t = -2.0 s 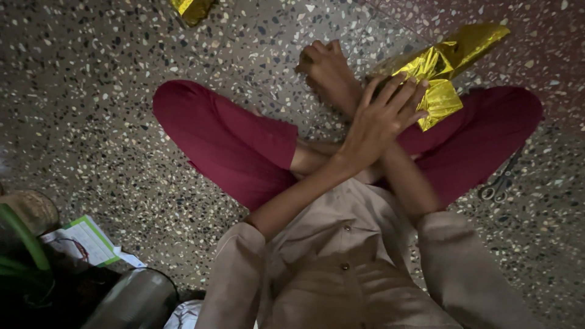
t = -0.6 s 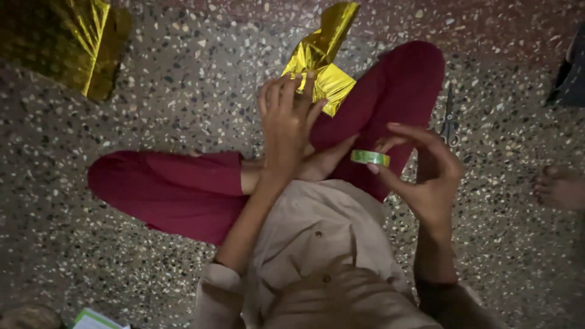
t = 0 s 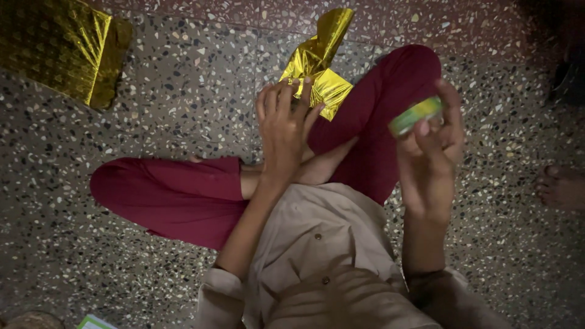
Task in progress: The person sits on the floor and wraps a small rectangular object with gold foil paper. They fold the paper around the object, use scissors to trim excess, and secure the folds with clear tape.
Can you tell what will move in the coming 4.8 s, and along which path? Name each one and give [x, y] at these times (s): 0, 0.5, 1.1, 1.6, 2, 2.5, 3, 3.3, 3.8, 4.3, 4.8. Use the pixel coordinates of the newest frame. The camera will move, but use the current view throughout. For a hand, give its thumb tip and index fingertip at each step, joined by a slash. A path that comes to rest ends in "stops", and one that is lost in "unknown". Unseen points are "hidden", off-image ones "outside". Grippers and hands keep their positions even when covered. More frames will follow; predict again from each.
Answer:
roll of clear tape with green core: [416, 116] [430, 110] [409, 100] [407, 90] [398, 86] [325, 74] [315, 70] stops
left hand: [321, 106]/[309, 77] [322, 107]/[309, 78] [321, 106]/[308, 76] [321, 106]/[306, 78] [326, 114]/[303, 78] [325, 112]/[304, 77] [329, 111]/[306, 78] [330, 110]/[308, 80] [331, 111]/[310, 86] [329, 114]/[306, 91] [322, 114]/[306, 83]
right hand: [418, 127]/[437, 86] [427, 119]/[420, 103] [411, 104]/[417, 65] [409, 105]/[407, 95] [395, 107]/[400, 92] [327, 78]/[331, 62] [311, 68]/[316, 57] [311, 70]/[316, 61] [304, 67]/[307, 59] [312, 74]/[306, 38] [321, 76]/[313, 62]

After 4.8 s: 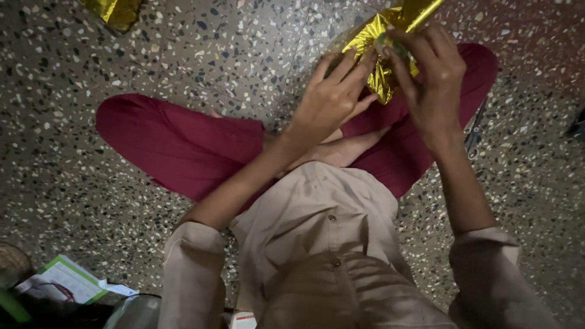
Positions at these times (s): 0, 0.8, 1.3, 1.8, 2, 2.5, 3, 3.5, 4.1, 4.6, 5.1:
gold foil-wrapped box: [375, 57] [374, 58] [378, 60] [377, 60] [376, 61] [377, 60] [381, 59] [380, 58] [384, 51] [348, 3] [349, 4]
roll of clear tape with green core: [392, 47] [403, 67] [417, 82] [420, 81] [418, 81] [418, 81] [425, 83] [422, 75] [439, 53] [470, 30] [508, 23]
grey-handled scissors: [475, 133] [475, 133] [475, 133] [475, 133] [475, 133] [475, 133] [475, 133] [475, 133] [487, 139] [365, 134] [348, 121]
left hand: [374, 97]/[369, 59] [374, 99]/[380, 46] [374, 98]/[378, 53] [372, 94]/[386, 46] [372, 98]/[386, 51] [362, 81]/[358, 70] [376, 85]/[369, 76] [355, 97]/[360, 33] [366, 89]/[372, 20] [311, 60]/outside [315, 70]/outside
right hand: [397, 55]/[397, 37] [408, 72]/[412, 61] [418, 89]/[414, 77] [424, 91]/[427, 77] [424, 91]/[424, 78] [419, 91]/[424, 76] [418, 98]/[437, 77] [466, 157]/[475, 156] [475, 159]/[459, 162] [383, 166]/[350, 157] [344, 154]/[337, 133]

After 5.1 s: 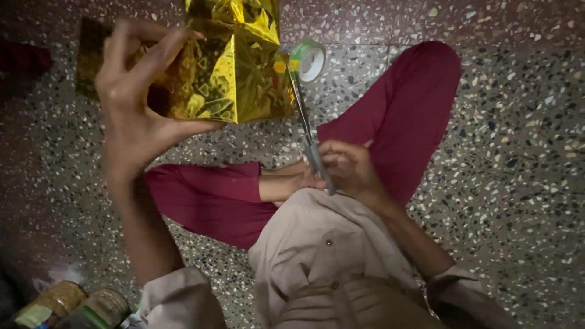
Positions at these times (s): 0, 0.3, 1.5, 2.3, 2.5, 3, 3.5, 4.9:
gold foil-wrapped box: [229, 78] [234, 80] [228, 80] [216, 84] [220, 80] [235, 75] [276, 65] [282, 86]
roll of clear tape with green core: [308, 61] [309, 56] [308, 47] [307, 101] stops
grey-handled scissors: [311, 146] [310, 140] [305, 137] [315, 150] [338, 175] [352, 181] [362, 177] [362, 177]
left hand: [231, 128]/[190, 35] [237, 128]/[194, 44] [212, 106]/[223, 53] [217, 101]/[200, 57] [222, 107]/[188, 52] [238, 101]/[201, 49] [295, 91]/[248, 72] [263, 100]/[256, 58]
right hand: [316, 176]/[312, 158] [310, 172]/[316, 152] [313, 156]/[314, 149] [322, 165]/[321, 160] [355, 195]/[355, 182] [379, 194]/[375, 189] [280, 70]/[310, 4] [284, 17]/outside

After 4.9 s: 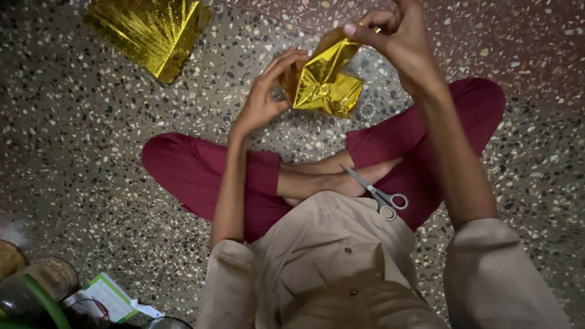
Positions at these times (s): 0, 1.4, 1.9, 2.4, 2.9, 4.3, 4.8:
gold foil-wrapped box: [322, 90] [304, 82] [311, 101] [312, 99] [314, 101] [320, 105] [321, 115]
left hand: [294, 98]/[304, 57] [291, 66]/[284, 50] [298, 85]/[294, 74] [299, 86]/[296, 71] [302, 87]/[296, 67] [306, 93]/[300, 80] [308, 106]/[301, 84]
right hand: [352, 27]/outside [374, 87]/[376, 73] [336, 61]/[333, 33] [303, 85]/[304, 26] [318, 60]/[315, 28] [362, 13]/outside [328, 69]/[321, 53]

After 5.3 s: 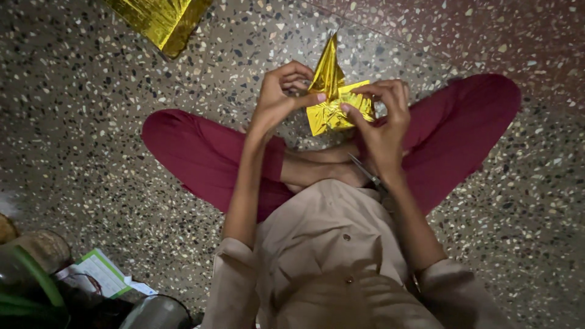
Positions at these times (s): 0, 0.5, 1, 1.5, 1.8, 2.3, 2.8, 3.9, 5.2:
gold foil-wrapped box: [340, 107] [339, 119] [343, 126] [347, 128] [345, 127] [345, 126] [351, 123] [358, 119] [363, 116]
left hand: [322, 99]/[315, 81] [328, 105]/[319, 79] [327, 108]/[314, 98] [328, 112]/[326, 105] [327, 107]/[326, 101] [329, 108]/[325, 97] [336, 102]/[332, 94] [340, 102]/[336, 88] [345, 100]/[347, 90]
right hand: [345, 106]/[360, 92] [333, 110]/[335, 97] [335, 117]/[345, 93] [348, 121]/[375, 85] [344, 97]/[336, 80] [360, 102]/[371, 105] [347, 113]/[375, 41] [370, 76]/[384, 51] [365, 91]/[353, 62]

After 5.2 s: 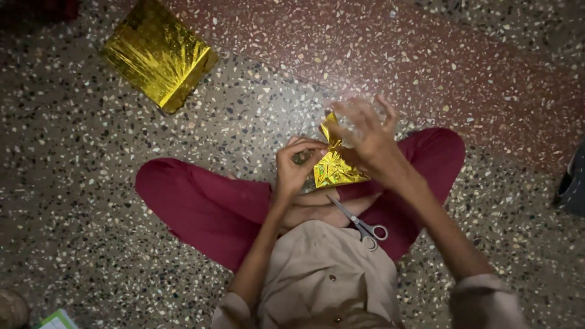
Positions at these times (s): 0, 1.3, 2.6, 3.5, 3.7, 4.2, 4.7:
gold foil-wrapped box: [338, 164] [334, 161] [327, 147] [322, 138] [321, 134] [325, 125] [325, 126]
left hand: [322, 152]/[323, 145] [323, 148]/[324, 144] [314, 136]/[317, 126] [305, 130]/[302, 124] [305, 130]/[301, 120] [307, 128]/[303, 115] [308, 127]/[304, 115]
right hand: [337, 144]/[327, 122] [333, 150]/[338, 132] [341, 128]/[339, 132] [335, 121]/[333, 130] [332, 117]/[331, 125] [334, 124]/[331, 123] [335, 133]/[329, 129]

